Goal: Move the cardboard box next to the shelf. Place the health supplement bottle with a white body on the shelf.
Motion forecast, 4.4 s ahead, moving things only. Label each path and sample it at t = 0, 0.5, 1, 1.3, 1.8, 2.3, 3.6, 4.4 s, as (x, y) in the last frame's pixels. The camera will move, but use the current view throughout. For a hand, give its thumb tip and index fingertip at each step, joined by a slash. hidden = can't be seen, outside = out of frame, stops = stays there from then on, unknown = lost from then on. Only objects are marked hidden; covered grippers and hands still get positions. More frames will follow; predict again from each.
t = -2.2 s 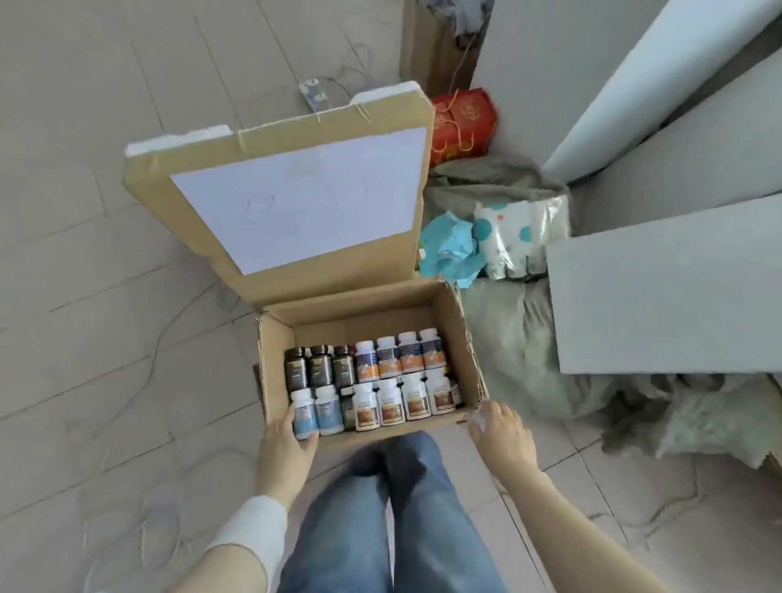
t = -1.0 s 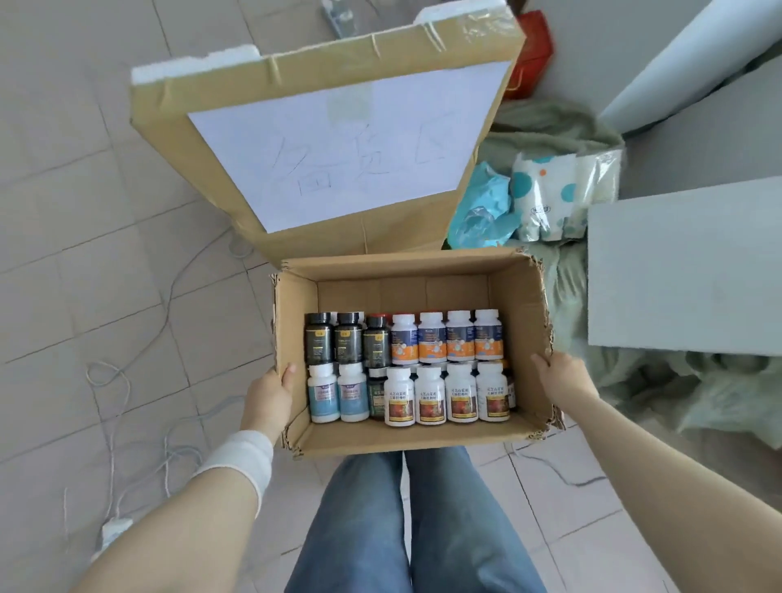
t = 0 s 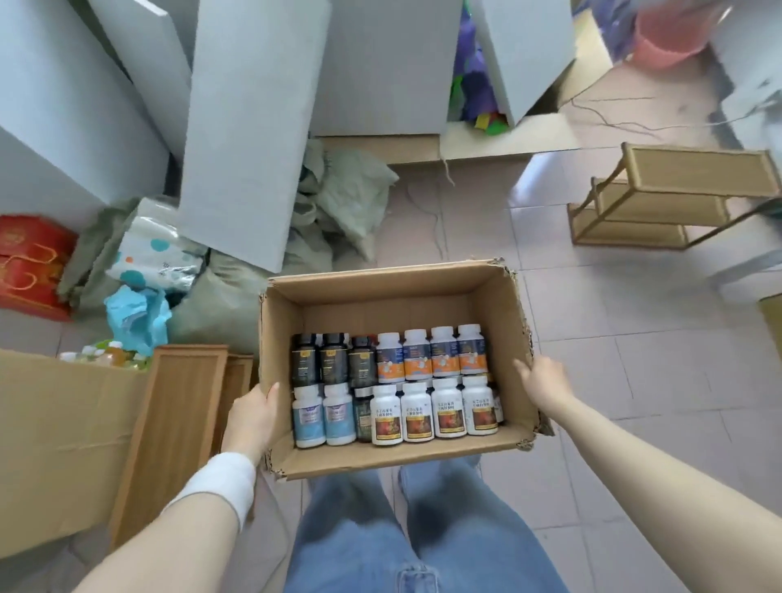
open cardboard box: (401, 369) (612, 298) (742, 194) outside outside (742, 136) (729, 132) (729, 132)
white bottle with brown label: (386, 416) (592, 331) (716, 213) (774, 183) outside (741, 150) (716, 168) outside
white bottle with brown label: (479, 406) (679, 357) outside outside outside outside (775, 166) outside
white bottle with brown label: (417, 412) (620, 340) (743, 224) outside outside (762, 149) (751, 155) (751, 155)
white bottle with brown label: (448, 408) (652, 347) (773, 234) outside outside (781, 149) (768, 156) (768, 156)
orange, blue and white bottle: (390, 358) (605, 288) (732, 184) outside outside (731, 133) (716, 144) (716, 144)
orange, blue and white bottle: (417, 355) (626, 296) (751, 197) outside outside (744, 138) (727, 147) hidden
orange, blue and white bottle: (445, 351) (659, 300) outside outside outside (772, 129) (744, 147) hidden
orange, blue and white bottle: (472, 350) (690, 306) outside outside outside outside (764, 148) (764, 148)
black bottle with gold label: (334, 359) (559, 268) (692, 159) (745, 137) (746, 119) (699, 126) (683, 137) hidden
black bottle with gold label: (362, 362) (579, 281) (708, 176) (760, 151) (761, 129) (713, 133) (697, 143) hidden
left hand: (274, 383)/(272, 398) (502, 265)/(492, 278) (643, 149)/(627, 166) (697, 130)/(686, 144) (713, 113)/(701, 127) (678, 122)/(668, 135) (723, 155)/(697, 159) outside
right hand: (517, 360)/(529, 369) (731, 328)/(735, 349) outside outside outside outside (769, 166)/(779, 169) outside

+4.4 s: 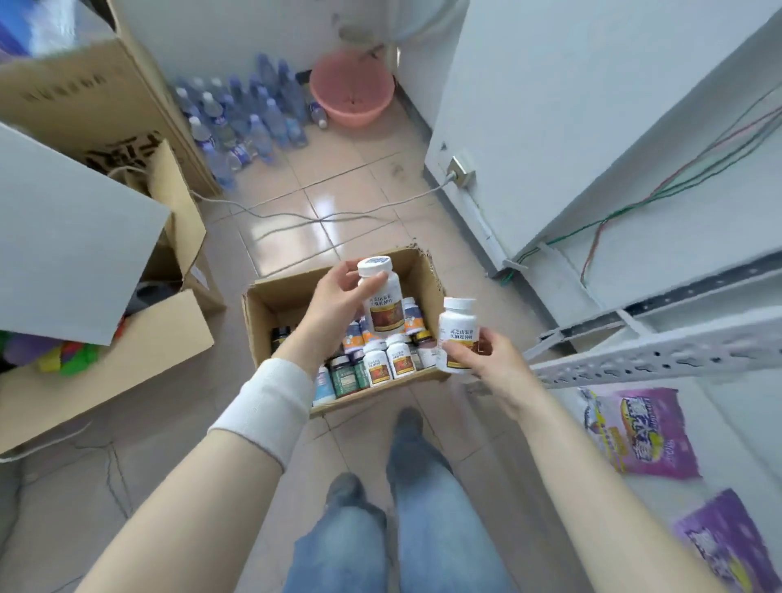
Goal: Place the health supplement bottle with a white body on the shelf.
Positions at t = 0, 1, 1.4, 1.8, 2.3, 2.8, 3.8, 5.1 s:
white bottle with brown label: (381, 296) hidden hidden outside outside outside outside outside
white bottle with brown label: (457, 335) hidden hidden outside outside outside hidden hidden

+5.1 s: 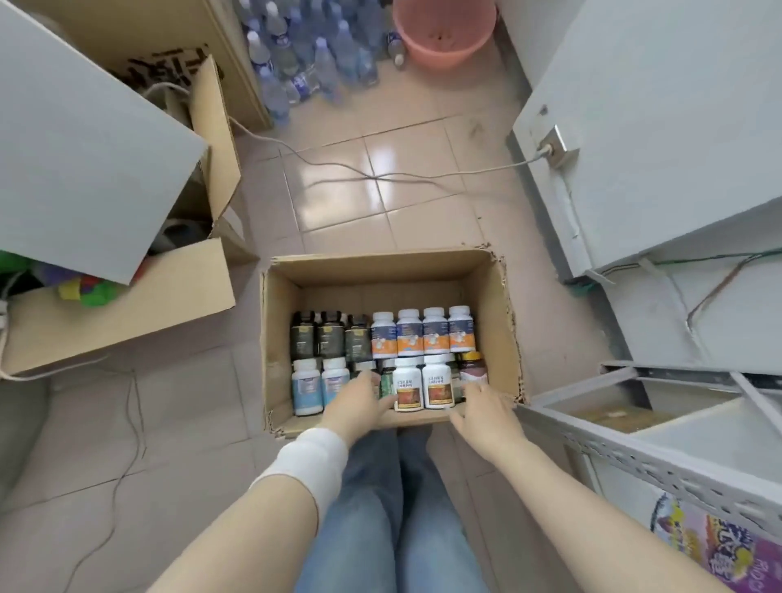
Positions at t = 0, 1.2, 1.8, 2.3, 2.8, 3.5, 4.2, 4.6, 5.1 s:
white bottle with brown label: (408, 385) (405, 371) outside hidden hidden hidden hidden hidden hidden
white bottle with brown label: (437, 381) (482, 384) outside hidden hidden hidden hidden hidden hidden
left hand: (396, 393)/(376, 377) (415, 350)/(393, 340) unknown
right hand: (447, 402)/(459, 382) (465, 400)/(492, 382) outside unknown

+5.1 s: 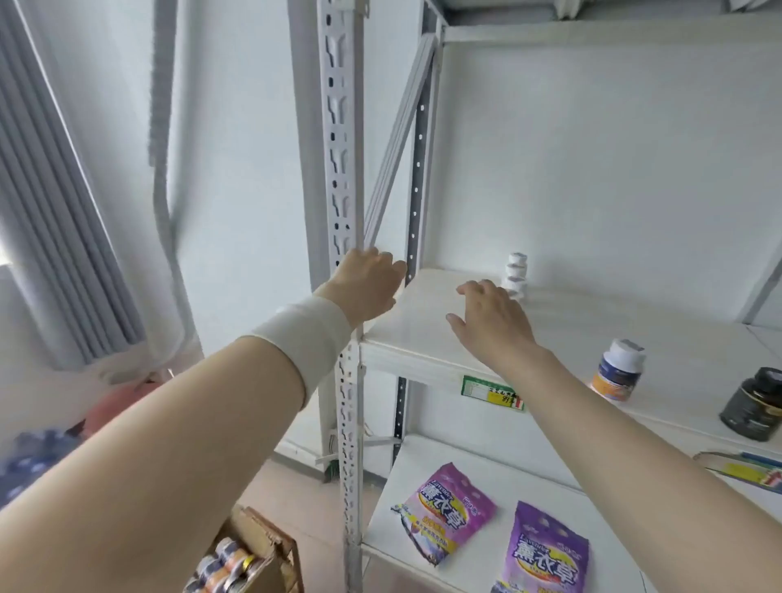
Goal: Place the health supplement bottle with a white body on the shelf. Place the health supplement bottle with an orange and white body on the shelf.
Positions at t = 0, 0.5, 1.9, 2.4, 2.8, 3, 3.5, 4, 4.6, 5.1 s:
orange, blue and white bottle: outside outside outside (153, 583) (132, 528) (144, 488) (335, 373) (604, 287) (613, 274) (598, 280)
orange, blue and white bottle: (199, 587) (199, 587) outside (188, 552) (204, 503) (214, 481) (406, 412) (700, 315) (633, 292) (607, 301)
left hand: (395, 289)/(397, 263) (126, 410)/(127, 388) outside (146, 574)/(137, 566) (127, 505)/(127, 505) (140, 457)/(151, 461) (349, 335)/(358, 338) (626, 256)/(612, 261) (629, 269)/(622, 263) (608, 279)/(601, 273)
right hand: (448, 309)/(461, 286) (203, 392)/(214, 369) outside/(190, 583) (182, 567)/(179, 537) (197, 507)/(198, 498) (212, 475)/(209, 472) (411, 408)/(393, 396) (702, 313)/(671, 303) (621, 296)/(629, 283) (595, 309)/(608, 292)

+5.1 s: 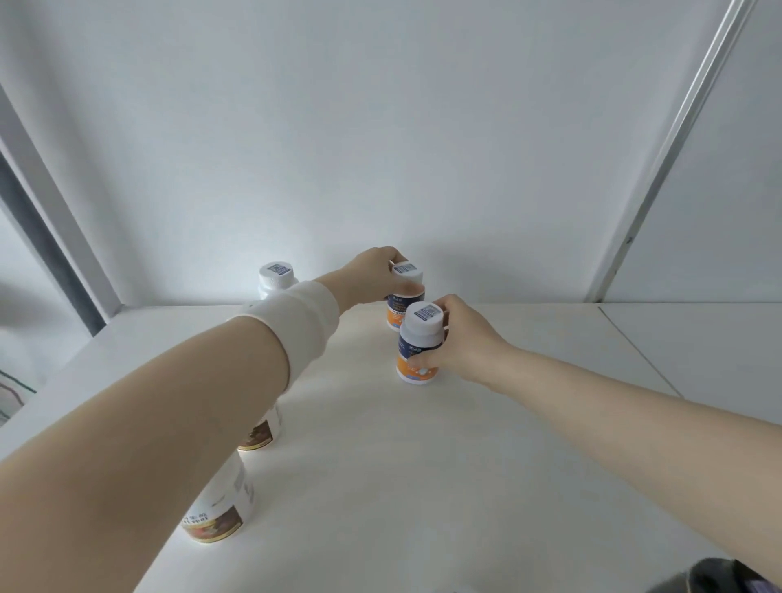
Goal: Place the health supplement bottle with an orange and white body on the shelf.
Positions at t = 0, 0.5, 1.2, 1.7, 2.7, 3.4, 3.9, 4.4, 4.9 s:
left hand: (420, 289)/(409, 275) (422, 276)/(403, 251) outside unknown
right hand: (404, 361)/(422, 316) (402, 352)/(428, 303) outside/(325, 523) unknown

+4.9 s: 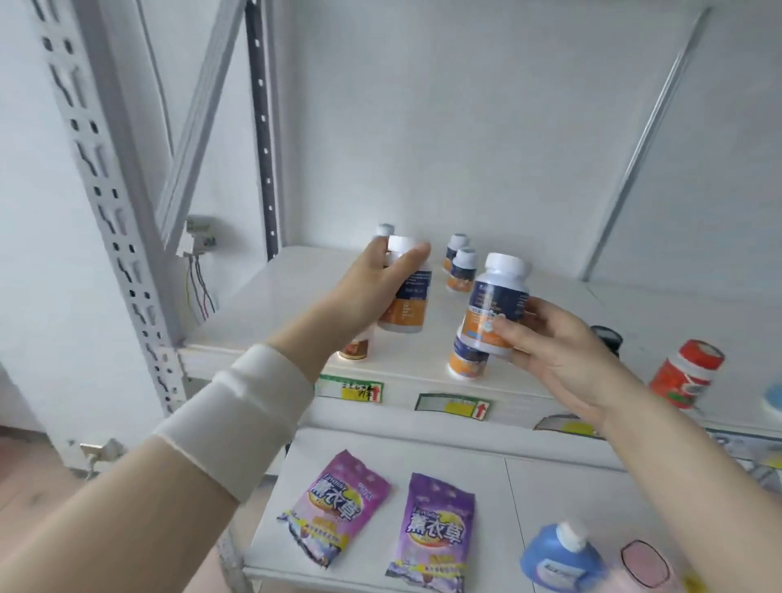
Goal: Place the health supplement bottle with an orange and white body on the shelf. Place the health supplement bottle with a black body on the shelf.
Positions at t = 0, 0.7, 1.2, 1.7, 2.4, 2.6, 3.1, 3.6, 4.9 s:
orange, blue and white bottle: (404, 285) (462, 276) (465, 285) (466, 283) (470, 300) (472, 309) hidden hidden hidden
orange, blue and white bottle: (496, 304) (476, 299) (466, 315) (466, 310) (470, 324) (472, 330) hidden hidden hidden
left hand: (425, 243)/(417, 259) (477, 265)/(471, 256) (475, 286)/(465, 277) (478, 290)/(472, 273) (371, 284)/(378, 248) (225, 350)/(235, 300) outside outside outside
right hand: (494, 324)/(485, 301) (467, 319)/(480, 294) (458, 337)/(469, 311) (462, 328)/(471, 302) (438, 305)/(437, 274) (313, 353)/(318, 314) outside outside outside

